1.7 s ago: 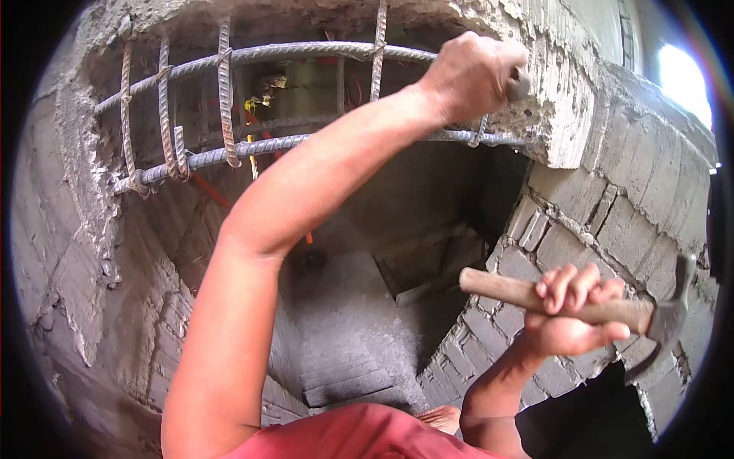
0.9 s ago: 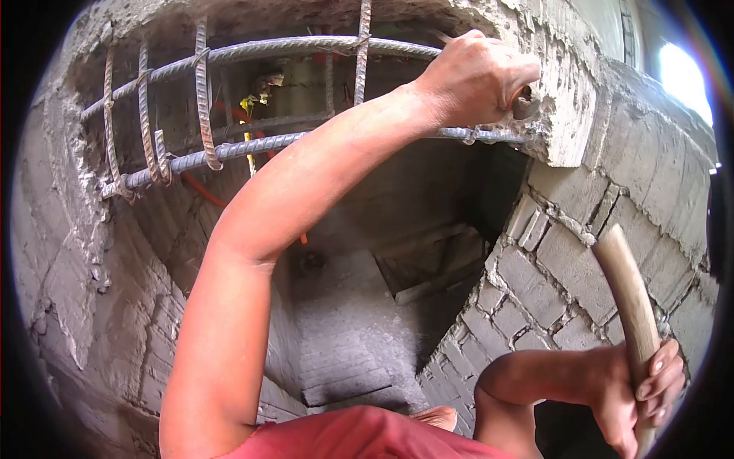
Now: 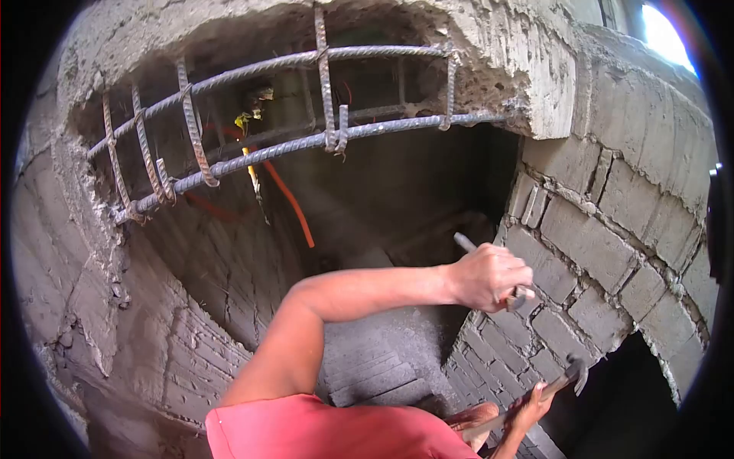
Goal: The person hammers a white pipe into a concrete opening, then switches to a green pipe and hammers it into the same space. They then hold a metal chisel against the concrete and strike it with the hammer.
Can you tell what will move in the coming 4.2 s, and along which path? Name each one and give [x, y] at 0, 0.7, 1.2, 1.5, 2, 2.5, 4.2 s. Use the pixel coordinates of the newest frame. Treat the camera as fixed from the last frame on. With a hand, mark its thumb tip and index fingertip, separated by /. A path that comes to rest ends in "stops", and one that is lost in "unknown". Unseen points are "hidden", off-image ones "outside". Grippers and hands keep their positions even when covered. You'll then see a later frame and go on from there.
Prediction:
claw hammer with wooden handle: [533, 400] [520, 375] [544, 366] [525, 351] [573, 357] [554, 342] hidden
metal chisel with orange grip: [493, 273] [502, 225] [500, 159] [495, 155] [497, 133] [487, 147] [482, 128]
left hand: [528, 294]/[512, 283] [549, 231]/[530, 232] [545, 172]/[519, 172] [533, 171]/[514, 168] [530, 138]/[512, 131] [511, 149]/[498, 144] [511, 130]/[490, 125]
right hand: [544, 382]/[540, 389] [489, 381]/[493, 383] [532, 375]/[525, 357] [509, 346]/[508, 344] [576, 363]/[567, 331] [578, 362]/[544, 323] unknown

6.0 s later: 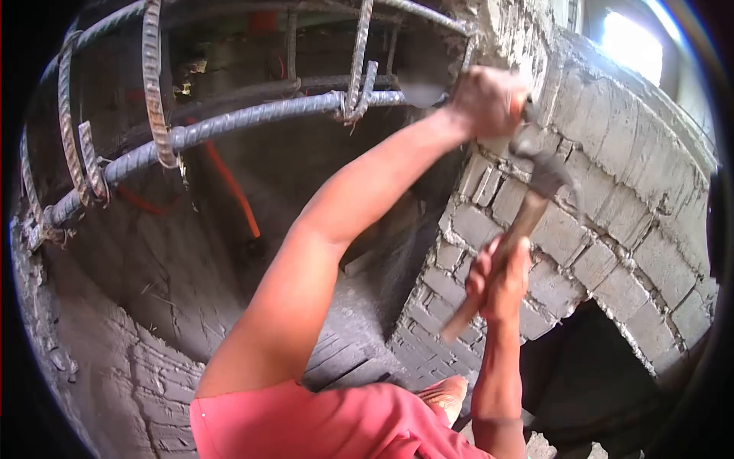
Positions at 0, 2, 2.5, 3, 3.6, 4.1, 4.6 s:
claw hammer with wooden handle: [514, 239] [580, 305] [566, 283] [505, 239] [591, 334] [530, 237] [523, 244]
metal chisel with orange grip: [502, 101] [507, 134] [507, 133] [500, 117] [505, 119] [496, 116] [488, 114]
left hand: [538, 101]/[512, 98] [535, 141]/[514, 132] [531, 138]/[512, 129] [527, 115]/[511, 108] [522, 127]/[518, 118] [512, 123]/[503, 117] [512, 114]/[498, 111]
right hand: [535, 242]/[507, 249] [577, 294]/[571, 296] [561, 262]/[549, 268] [481, 237]/[485, 241] [616, 337]/[598, 336] [510, 229]/[512, 234] [503, 234]/[505, 235]

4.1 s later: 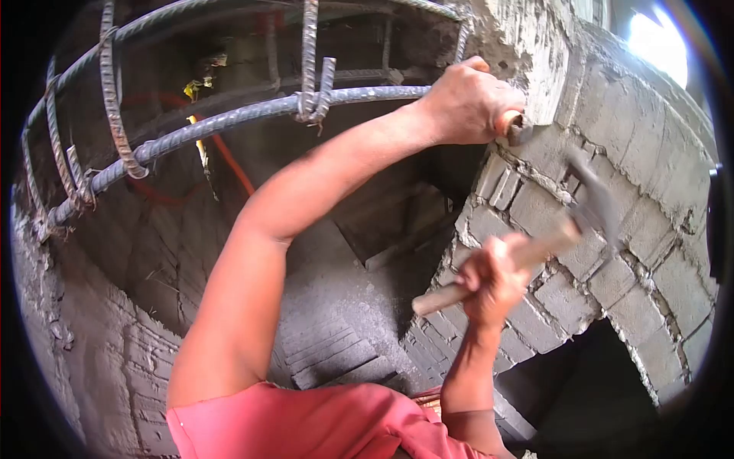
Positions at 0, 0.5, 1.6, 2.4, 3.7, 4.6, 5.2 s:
claw hammer with wooden handle: [528, 255] [519, 263] [603, 345] [614, 377] [544, 237] [570, 259] [542, 341]
metal chisel with orange grip: [495, 111] [486, 109] [496, 110] [494, 105] [490, 98] [503, 109] [551, 149]
left hand: [515, 119]/[504, 112] [513, 109]/[497, 106] [511, 107]/[498, 102] [507, 102]/[500, 94] [512, 97]/[510, 65] [536, 154]/[527, 91] [592, 202]/[579, 189]
right hand: [503, 244]/[507, 249] [495, 249]/[499, 250] [611, 323]/[603, 326] [638, 348]/[620, 353] [574, 214]/[553, 219] [606, 255]/[595, 257] [549, 333]/[533, 332]

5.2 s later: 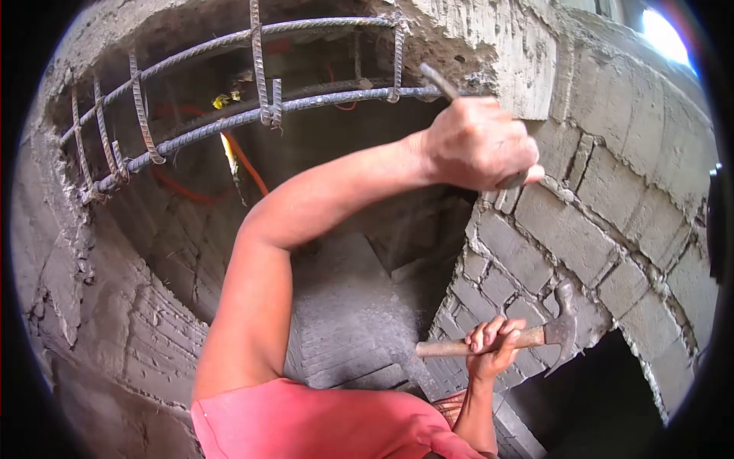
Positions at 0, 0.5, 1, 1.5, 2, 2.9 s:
claw hammer with wooden handle: [514, 340] [545, 359] [537, 368] [621, 435] [602, 437] [508, 302]
metal chisel with orange grip: [473, 120] [497, 101] [484, 97] [477, 87] [475, 93] [483, 93]
left hand: [538, 171]/[510, 156] [540, 117]/[526, 109] [524, 114]/[511, 105] [528, 106]/[506, 96] [517, 117]/[495, 96] [515, 107]/[496, 93]
right hand: [520, 330]/[505, 329] [560, 362]/[552, 340] [536, 377]/[533, 346] unknown

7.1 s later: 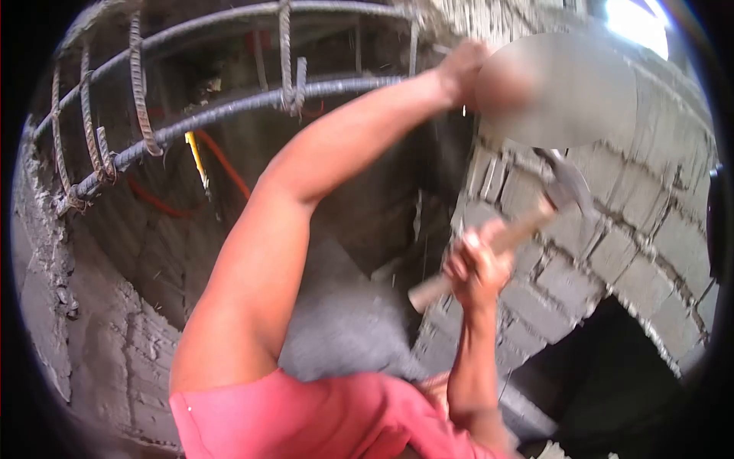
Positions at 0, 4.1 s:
claw hammer with wooden handle: [507, 239] [659, 375]
right hand: [502, 234]/[512, 232] [670, 376]/[659, 377]

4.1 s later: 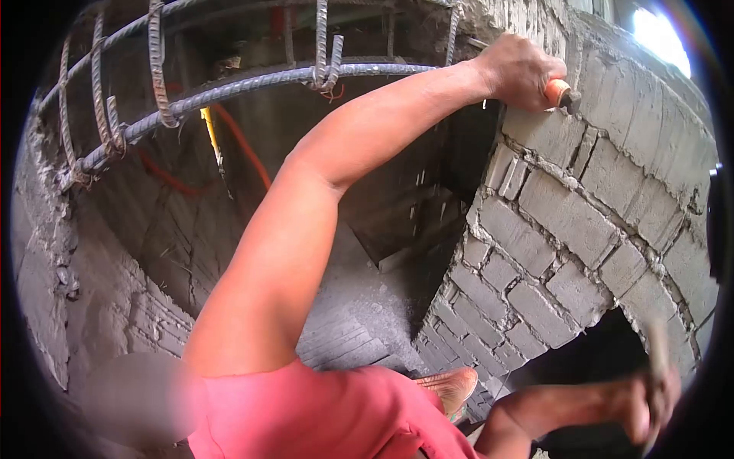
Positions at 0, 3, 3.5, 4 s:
claw hammer with wooden handle: [658, 396] [654, 344] hidden hidden

